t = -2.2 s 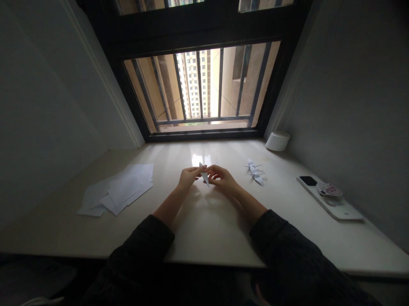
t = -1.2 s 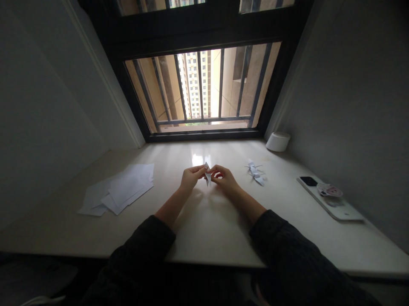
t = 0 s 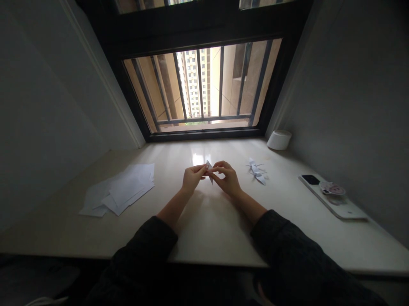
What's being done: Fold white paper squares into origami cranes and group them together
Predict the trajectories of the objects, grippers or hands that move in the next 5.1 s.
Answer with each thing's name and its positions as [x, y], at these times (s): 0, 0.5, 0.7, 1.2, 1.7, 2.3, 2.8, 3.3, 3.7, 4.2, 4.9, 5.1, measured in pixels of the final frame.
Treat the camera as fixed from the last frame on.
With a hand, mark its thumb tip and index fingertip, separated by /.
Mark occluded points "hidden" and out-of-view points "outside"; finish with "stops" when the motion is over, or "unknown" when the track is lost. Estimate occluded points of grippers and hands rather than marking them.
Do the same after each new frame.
right hand: [209, 174]/[207, 171] [210, 172]/[210, 171] [211, 171]/[212, 172] [212, 169]/[213, 169] [212, 170]/[213, 169] [210, 170]/[210, 171] [210, 170]/[209, 172] [210, 170]/[210, 172] [216, 169]/[211, 166] [210, 174]/[208, 171] stops

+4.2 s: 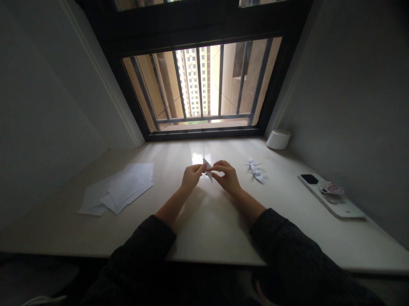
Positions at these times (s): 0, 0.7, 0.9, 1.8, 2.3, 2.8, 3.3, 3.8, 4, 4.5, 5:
left hand: [207, 164]/[210, 167] [208, 165]/[210, 167] [208, 165]/[210, 168] [208, 165]/[210, 167] [206, 163]/[207, 166] [205, 163]/[205, 164] [204, 162]/[205, 164] [208, 165]/[208, 163] [207, 164]/[207, 163] [212, 169]/[209, 161] [215, 172]/[209, 166]
right hand: [209, 173]/[206, 170] [208, 173]/[207, 170] [208, 172]/[208, 171] [210, 168]/[211, 167] [210, 168]/[209, 166] [208, 171]/[209, 162] [213, 167]/[209, 164] [215, 165]/[210, 165] [212, 167]/[209, 162] [214, 166]/[212, 165] [215, 164]/[213, 164]

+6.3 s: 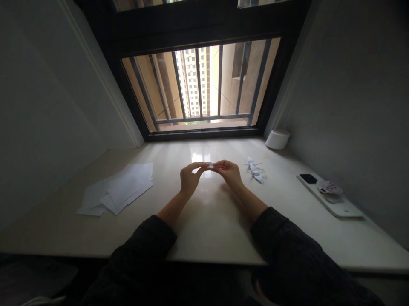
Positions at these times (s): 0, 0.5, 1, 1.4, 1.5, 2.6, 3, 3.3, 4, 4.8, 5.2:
left hand: [208, 167]/[209, 165] [207, 166]/[203, 161] [206, 166]/[204, 164] [205, 165]/[209, 167] [205, 163]/[210, 168] [213, 173]/[213, 175] [212, 173]/[211, 175] [210, 170]/[211, 170] stops

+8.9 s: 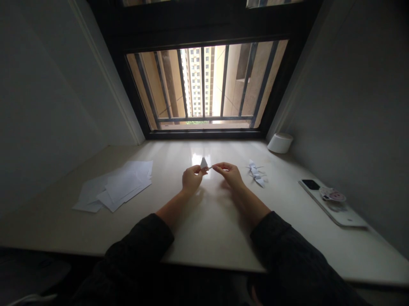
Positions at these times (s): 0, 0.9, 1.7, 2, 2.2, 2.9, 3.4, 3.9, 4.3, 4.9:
white origami crane: [204, 164] [206, 165] [208, 166] [207, 165] [207, 166] [209, 166] [211, 168] stops
right hand: [214, 167]/[213, 167] [213, 167]/[213, 168] [215, 167]/[215, 169] [217, 164]/[216, 165] [216, 165]/[216, 166] [217, 164]/[217, 167] [212, 168]/[213, 168] [211, 171]/[211, 173] [208, 174]/[208, 174] [208, 174]/[209, 175]

